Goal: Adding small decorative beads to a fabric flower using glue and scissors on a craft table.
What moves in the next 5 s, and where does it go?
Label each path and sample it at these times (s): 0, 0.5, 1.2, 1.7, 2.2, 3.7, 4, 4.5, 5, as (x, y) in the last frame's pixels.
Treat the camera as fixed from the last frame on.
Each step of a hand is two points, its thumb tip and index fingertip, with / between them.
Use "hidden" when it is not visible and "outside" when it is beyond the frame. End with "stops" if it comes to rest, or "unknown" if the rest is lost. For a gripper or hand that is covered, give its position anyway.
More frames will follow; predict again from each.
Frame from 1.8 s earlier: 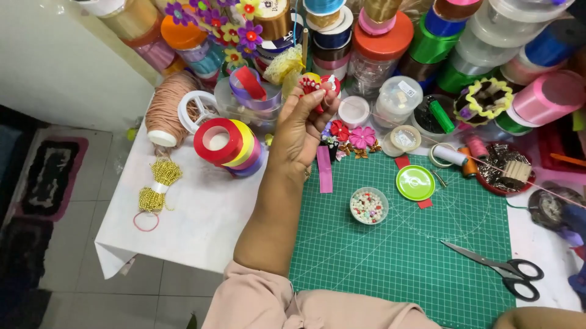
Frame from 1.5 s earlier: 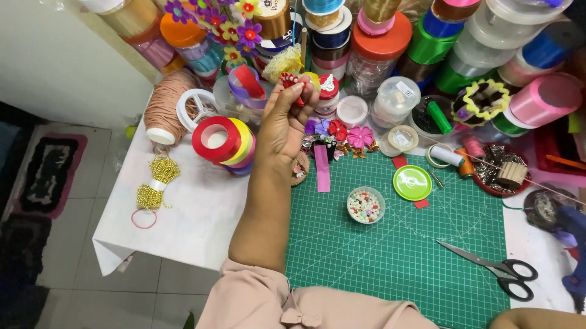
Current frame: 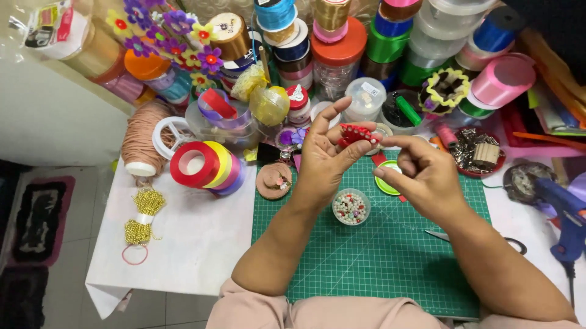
red ribbon flower with pearl beads: (358, 135) (355, 132) (365, 165) (359, 164) (363, 159) (379, 163) (380, 163) (376, 159) (374, 156)
left hand: (369, 144)/(349, 99) (364, 140)/(347, 100) (390, 172)/(390, 155) (384, 169)/(380, 163) (377, 166)/(379, 143) (396, 173)/(387, 143) (396, 173)/(390, 143) (389, 163)/(385, 136) (387, 159)/(383, 134)
right hand: (383, 167)/(386, 140) (388, 162)/(382, 164) (425, 170)/(424, 176) (424, 163)/(426, 171) (424, 156)/(426, 166) (397, 161)/(401, 158) (396, 163)/(403, 163) (397, 165)/(405, 163) (390, 163)/(398, 146)

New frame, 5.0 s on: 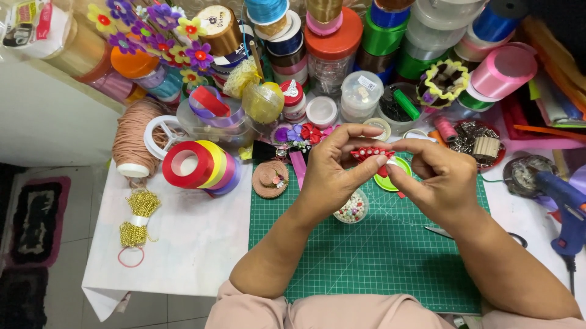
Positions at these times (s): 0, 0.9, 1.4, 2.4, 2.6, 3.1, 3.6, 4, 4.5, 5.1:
red ribbon flower with pearl beads: (372, 154) (367, 151) (371, 154) (378, 164) (378, 164) (380, 165) (377, 163) stops
left hand: (385, 159)/(381, 132) (380, 155)/(376, 126) (385, 162)/(378, 127) (395, 178)/(389, 143) (394, 177)/(390, 143) (392, 172)/(393, 142) (390, 166)/(391, 138) (384, 163)/(389, 151) stops
right hand: (389, 161)/(397, 144) (412, 160)/(413, 161) (407, 159)/(411, 148) (398, 162)/(403, 163) (397, 165)/(403, 164) (399, 160)/(401, 160) (402, 163)/(402, 162) (400, 165)/(402, 166) (396, 168)/(405, 149) (400, 159)/(400, 158)

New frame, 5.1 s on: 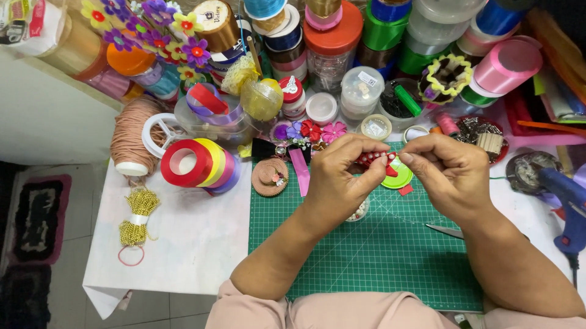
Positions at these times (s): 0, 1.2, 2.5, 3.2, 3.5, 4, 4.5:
right hand: (401, 157)/(402, 156) (394, 158)/(398, 156) (398, 165)/(396, 162) (397, 161)/(397, 157) (403, 157)/(398, 149) (394, 163)/(390, 159) (413, 157)/(413, 156)

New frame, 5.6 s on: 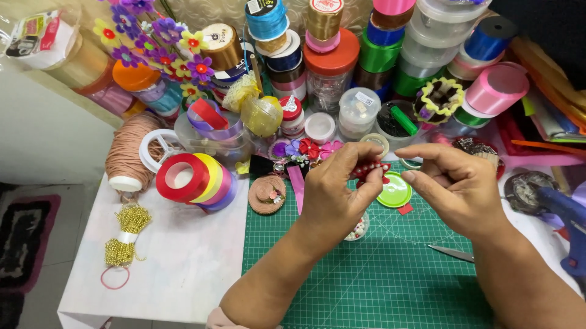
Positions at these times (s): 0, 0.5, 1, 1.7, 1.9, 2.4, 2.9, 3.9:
red ribbon flower with pearl beads: (370, 170) (376, 174) (375, 177) (377, 176) (375, 177) (377, 178) (373, 181) (391, 163)
left hand: (376, 169)/(381, 153) (380, 171)/(388, 158) (381, 174)/(389, 156) (384, 174)/(391, 154) (385, 176)/(385, 150) (391, 182)/(388, 150) (385, 180)/(382, 147) (397, 176)/(392, 151)
right hand: (404, 175)/(400, 153) (396, 175)/(396, 172) (401, 174)/(398, 176) (399, 172)/(396, 176) (399, 173)/(397, 180) (399, 173)/(398, 179) (398, 177)/(400, 186) (406, 175)/(405, 180)

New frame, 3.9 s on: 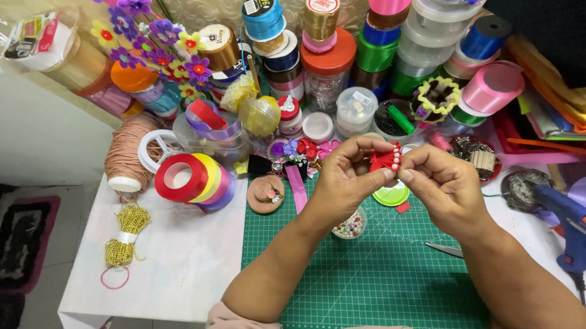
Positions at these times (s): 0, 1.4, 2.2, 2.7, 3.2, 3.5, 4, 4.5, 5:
red ribbon flower with pearl beads: (386, 161) (385, 179) (379, 184) (379, 181) (383, 177) (378, 173) (375, 167) (366, 159) (370, 160)
left hand: (392, 173)/(388, 148) (395, 174)/(395, 168) (397, 183)/(395, 178) (390, 175)/(390, 174) (382, 171)/(392, 158) (383, 171)/(387, 158) (382, 165)/(381, 155) (369, 153)/(375, 149) (371, 155)/(376, 149)
right hand: (402, 172)/(401, 177) (406, 169)/(407, 177) (407, 178)/(409, 187) (403, 174)/(406, 183) (408, 171)/(409, 179) (407, 170)/(408, 177) (401, 171)/(402, 179) (423, 160)/(406, 165) (396, 168)/(396, 161)

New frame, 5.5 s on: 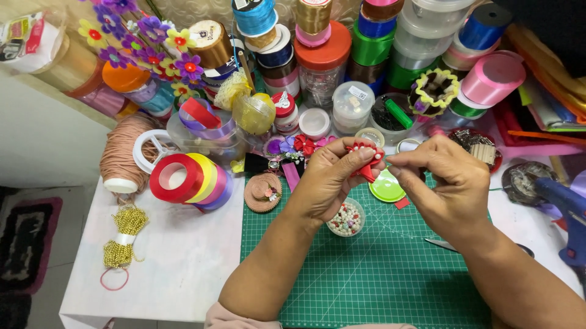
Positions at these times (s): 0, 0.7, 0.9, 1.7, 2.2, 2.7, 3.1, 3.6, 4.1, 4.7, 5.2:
left hand: (369, 152)/(373, 145) (373, 154)/(374, 145) (374, 155)/(375, 146) (376, 154)/(376, 147) (374, 153)/(374, 145) (380, 159)/(380, 148) stops
right hand: (391, 164)/(391, 156) (392, 164)/(391, 156) (391, 164)/(389, 157) (388, 163)/(393, 159) (393, 163)/(392, 163) (396, 162)/(393, 166) (397, 159)/(395, 162) (396, 158)/(395, 159) (398, 158)/(398, 158) stops

